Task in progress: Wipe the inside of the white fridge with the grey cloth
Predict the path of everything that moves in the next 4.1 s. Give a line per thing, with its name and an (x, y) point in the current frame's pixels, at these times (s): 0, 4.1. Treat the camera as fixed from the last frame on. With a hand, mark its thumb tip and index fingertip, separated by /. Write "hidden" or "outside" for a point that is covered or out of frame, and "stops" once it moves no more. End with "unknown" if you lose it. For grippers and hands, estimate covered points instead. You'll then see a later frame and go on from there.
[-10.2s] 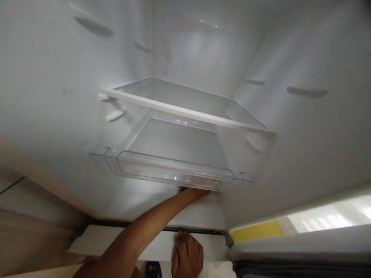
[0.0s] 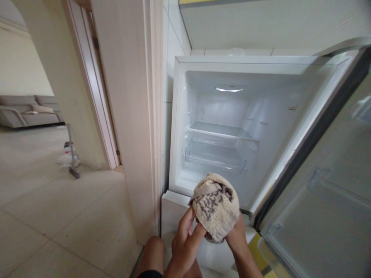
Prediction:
grey and cream patterned cloth: (215, 207) (233, 145)
left hand: (202, 221)/(198, 205) (180, 146)/(171, 142)
right hand: (213, 209)/(213, 202) (238, 140)/(236, 140)

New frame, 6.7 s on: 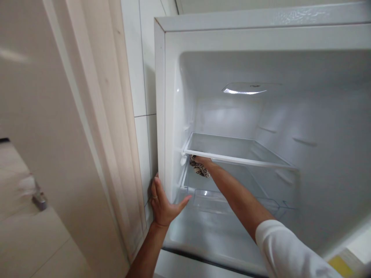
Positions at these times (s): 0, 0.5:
right hand: (187, 156)/(190, 163) (189, 165)/(192, 165)

